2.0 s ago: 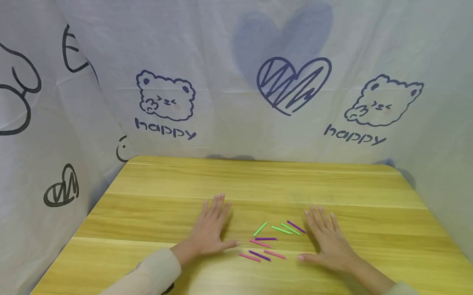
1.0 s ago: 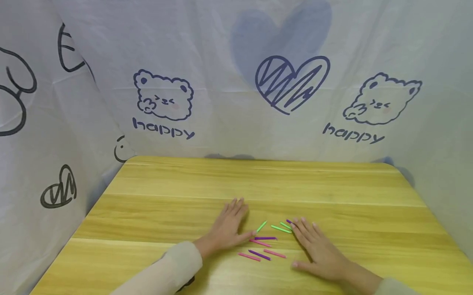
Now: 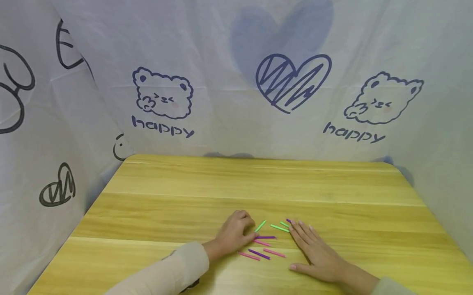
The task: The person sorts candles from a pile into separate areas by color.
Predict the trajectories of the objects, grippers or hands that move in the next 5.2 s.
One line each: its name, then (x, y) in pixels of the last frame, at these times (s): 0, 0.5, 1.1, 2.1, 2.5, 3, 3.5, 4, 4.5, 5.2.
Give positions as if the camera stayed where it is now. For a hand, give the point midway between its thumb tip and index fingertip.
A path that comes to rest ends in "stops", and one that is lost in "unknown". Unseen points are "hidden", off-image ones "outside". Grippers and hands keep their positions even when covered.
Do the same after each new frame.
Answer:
green candle: (259, 227) (260, 227) (261, 227) (250, 221) (245, 218) (241, 216) (237, 213) (234, 210) (228, 207) (225, 204)
left hand: (254, 226) (254, 225) (251, 224) (241, 220) (236, 217) (233, 216) (231, 213) (227, 210) (222, 207) (219, 205)

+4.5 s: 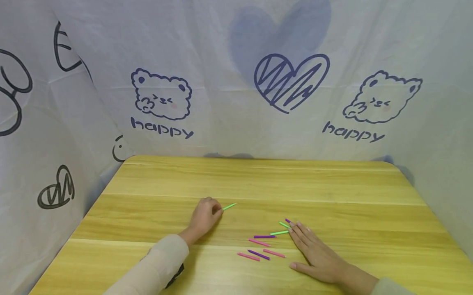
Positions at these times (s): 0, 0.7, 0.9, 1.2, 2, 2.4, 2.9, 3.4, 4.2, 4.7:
left hand: (221, 208) (218, 206) (218, 206) (218, 203) (236, 210) (244, 214) (253, 219) (261, 222) (268, 226) (268, 227)

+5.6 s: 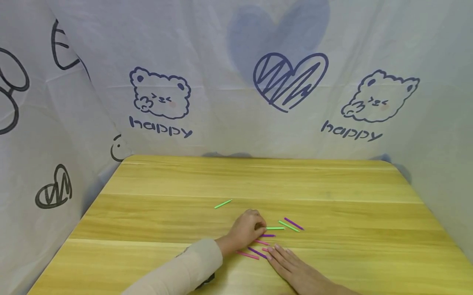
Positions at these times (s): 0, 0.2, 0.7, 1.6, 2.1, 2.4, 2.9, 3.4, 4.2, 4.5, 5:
green candle: (274, 229) (273, 228) (268, 225) (258, 223) (252, 220) (249, 220) (243, 218) (238, 216) (231, 215) (230, 214) (227, 212)
left hand: (263, 225) (262, 224) (256, 222) (248, 220) (242, 219) (239, 218) (234, 217) (230, 216) (224, 215) (222, 215) (219, 212)

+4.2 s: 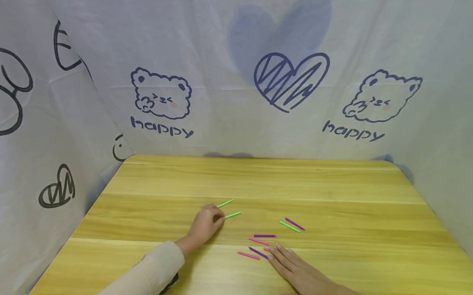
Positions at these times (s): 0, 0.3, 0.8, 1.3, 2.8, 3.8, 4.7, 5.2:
green candle: (232, 215) (231, 214) (227, 212) (227, 209) (225, 205) stops
left hand: (225, 215) (223, 215) (220, 212) (219, 210) (218, 208) (232, 211) (250, 214) (258, 219)

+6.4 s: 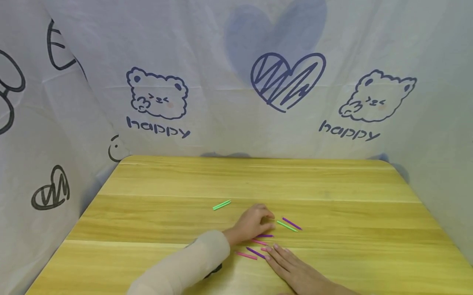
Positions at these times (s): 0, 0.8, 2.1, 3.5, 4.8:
green candle: (287, 226) (287, 226) (282, 226) (264, 224) (247, 219)
left hand: (271, 219) (275, 219) (270, 219) (252, 219) (237, 217)

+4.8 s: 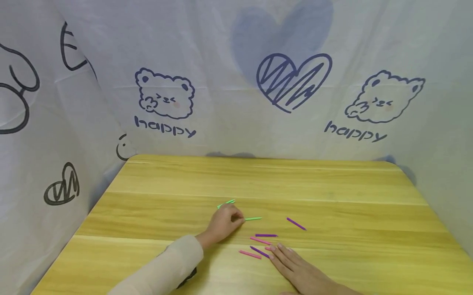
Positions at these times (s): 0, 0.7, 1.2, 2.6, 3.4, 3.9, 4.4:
green candle: (251, 219) (243, 216) (236, 215) (227, 208) stops
left hand: (242, 217) (233, 215) (228, 214) (219, 209) (220, 207) (228, 217) (236, 225)
right hand: (270, 267) (270, 268) (270, 267) (271, 269) (270, 266) (272, 253) (281, 229)

